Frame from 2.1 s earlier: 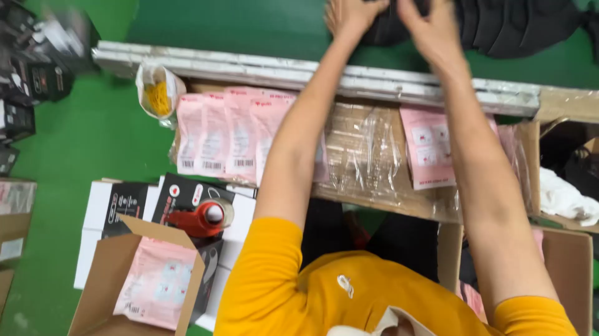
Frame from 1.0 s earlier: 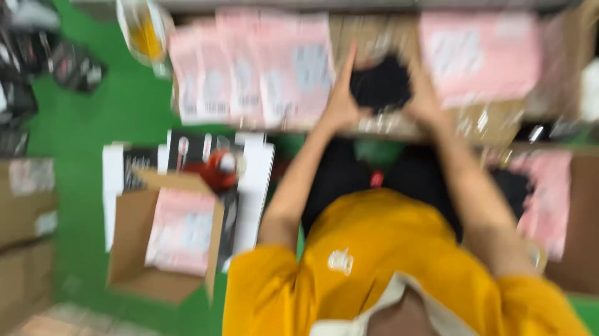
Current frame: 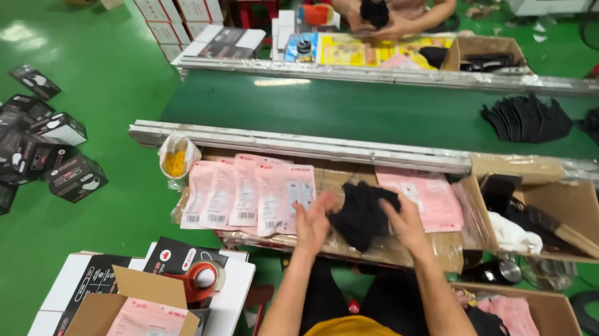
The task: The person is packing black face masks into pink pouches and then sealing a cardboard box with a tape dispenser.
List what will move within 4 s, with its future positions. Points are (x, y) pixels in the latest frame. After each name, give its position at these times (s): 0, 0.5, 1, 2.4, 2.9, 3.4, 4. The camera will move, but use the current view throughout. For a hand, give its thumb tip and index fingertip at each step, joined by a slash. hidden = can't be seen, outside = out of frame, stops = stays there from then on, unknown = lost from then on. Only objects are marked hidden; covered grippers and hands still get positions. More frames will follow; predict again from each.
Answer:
stack of black face masks: (363, 215) (363, 190) (375, 233) (458, 241) (428, 228) hidden hidden
pink mask pouch: (423, 199) (423, 199) (423, 199) (424, 219) (387, 237) (390, 232) (383, 233)
left hand: (293, 199)/(319, 187) (360, 206)/(350, 185) (357, 239)/(373, 221) (446, 234)/(438, 200) (412, 240)/(410, 215) (397, 222)/(397, 214) (389, 221)/(382, 212)
right hand: (380, 202)/(379, 188) (379, 204)/(404, 163) (371, 226)/(388, 194) (454, 253)/(465, 233) (425, 241)/(418, 219) (408, 223)/(415, 220) (403, 220)/(413, 223)

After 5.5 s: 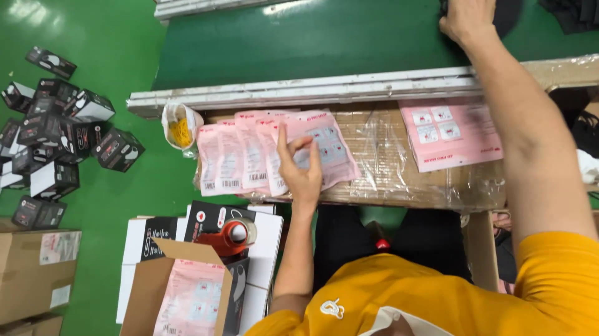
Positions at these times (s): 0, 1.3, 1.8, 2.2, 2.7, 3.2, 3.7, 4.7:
stack of black face masks: (496, 14) (405, 183) (542, 225) (421, 170) (418, 197) (532, 193) (523, 185) (484, 168)
pink mask pouch: (451, 133) (451, 133) (451, 133) (451, 133) (451, 133) (451, 133) (449, 146) (455, 170)
left hand: (315, 144)/(281, 124) (397, 192)/(382, 153) (357, 175)/(351, 145) (383, 201)/(401, 166) (416, 203)/(416, 176) (483, 169)/(485, 154) (478, 164)/(480, 163) (469, 183)/(476, 144)
right hand: (451, 19)/(456, 8) (414, 194)/(421, 166) (493, 163)/(485, 151) (445, 167)/(448, 157) (415, 193)/(426, 164) (516, 208)/(524, 202) (510, 190)/(515, 178) (488, 192)/(488, 170)

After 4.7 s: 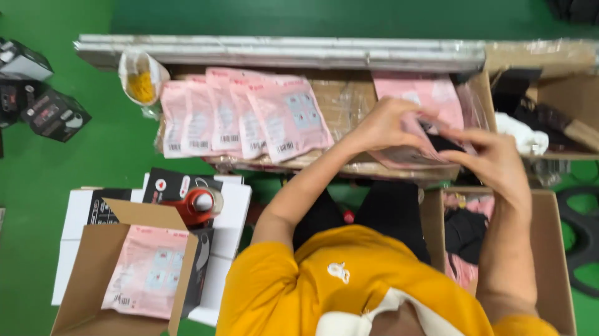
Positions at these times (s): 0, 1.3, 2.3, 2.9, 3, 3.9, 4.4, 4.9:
pink mask pouch: (290, 118) (290, 138) (169, 275) hidden hidden hidden hidden hidden
pink mask pouch: (416, 142) (309, 124) (160, 263) outside outside outside hidden hidden
bunch of filled pink pouches: (225, 114) (225, 114) (225, 114) (225, 114) (226, 156) (202, 238) (180, 295) (184, 278)
black and white cardboard box: (131, 275) (131, 275) (131, 275) (131, 275) (131, 275) (131, 275) (192, 290) (211, 270)
left hand: (429, 151)/(436, 114) (297, 120)/(251, 122) outside (141, 317)/(109, 323) (166, 195)/(132, 205) outside outside (214, 292)/(168, 287)
right hand: (445, 162)/(445, 142) (315, 125)/(322, 101) (157, 242)/(156, 229) (114, 299)/(76, 302) (203, 179)/(207, 158) (184, 233)/(173, 230) (181, 317)/(141, 315) (220, 293)/(183, 285)

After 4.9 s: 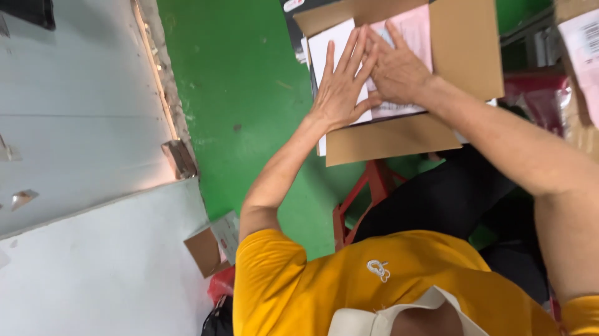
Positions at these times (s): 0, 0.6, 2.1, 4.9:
black and white cardboard box: (393, 75) (384, 69) (374, 76) hidden
orange tape dispenser: (411, 32) (411, 32) (411, 32) (430, 92)
left hand: (381, 101)/(375, 44) (376, 99)/(384, 53) (352, 77)/(314, 57) unknown
right hand: (368, 99)/(361, 48) (470, 35)/(469, 27) (363, 77)/(372, 35) (433, 132)/(434, 113)

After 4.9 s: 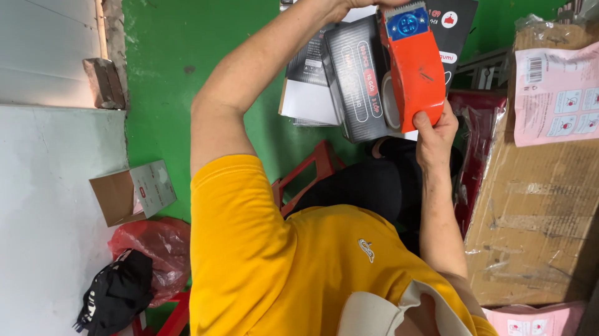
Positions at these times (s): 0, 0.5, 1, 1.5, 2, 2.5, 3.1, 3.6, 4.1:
black and white cardboard box: hidden hidden (375, 82) (372, 80) (365, 68) (353, 50) outside hidden hidden
orange tape dispenser: (412, 67) (400, 89) (398, 81) (399, 87) (424, 147) (404, 137) (490, 193) (577, 184) outside
black and white cardboard box: (314, 84) (314, 84) (314, 84) (314, 84) (314, 84) (314, 84) (314, 84) (360, 44) (374, 40)
right hand: (420, 112)/(422, 91) (410, 118)/(415, 101) (405, 105)/(407, 96) (407, 104)/(409, 94) (432, 168)/(433, 154) (391, 140)/(416, 135) (463, 201)/(478, 179) (496, 195)/(541, 193) (560, 187)/(567, 183)

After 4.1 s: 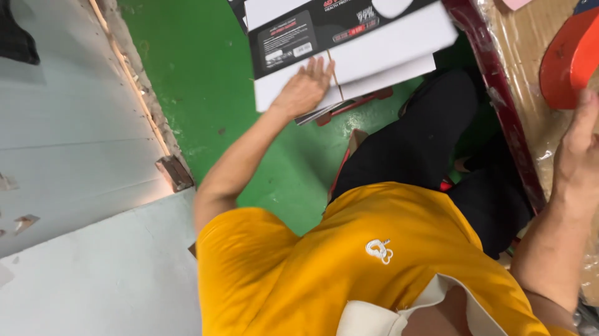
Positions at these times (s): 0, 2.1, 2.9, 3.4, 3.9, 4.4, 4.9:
orange tape dispenser: (573, 61) (531, 76) (531, 76) (531, 76) (562, 105) (578, 120) (285, 69)
black and white cardboard box: (346, 47) (309, 45) (318, 43) (320, 46) (317, 55) (330, 55) (355, 73)
left hand: (314, 84)/(326, 58) (307, 57)/(278, 33) (298, 53)/(238, 7) (293, 40)/(230, 1) (283, 40)/(241, 9) (295, 39)/(261, 10) (302, 50)/(299, 40)
right hand: (574, 104)/(584, 99) outside/(369, 2) (325, 11)/(317, 2) (353, 61)/(355, 37) unknown

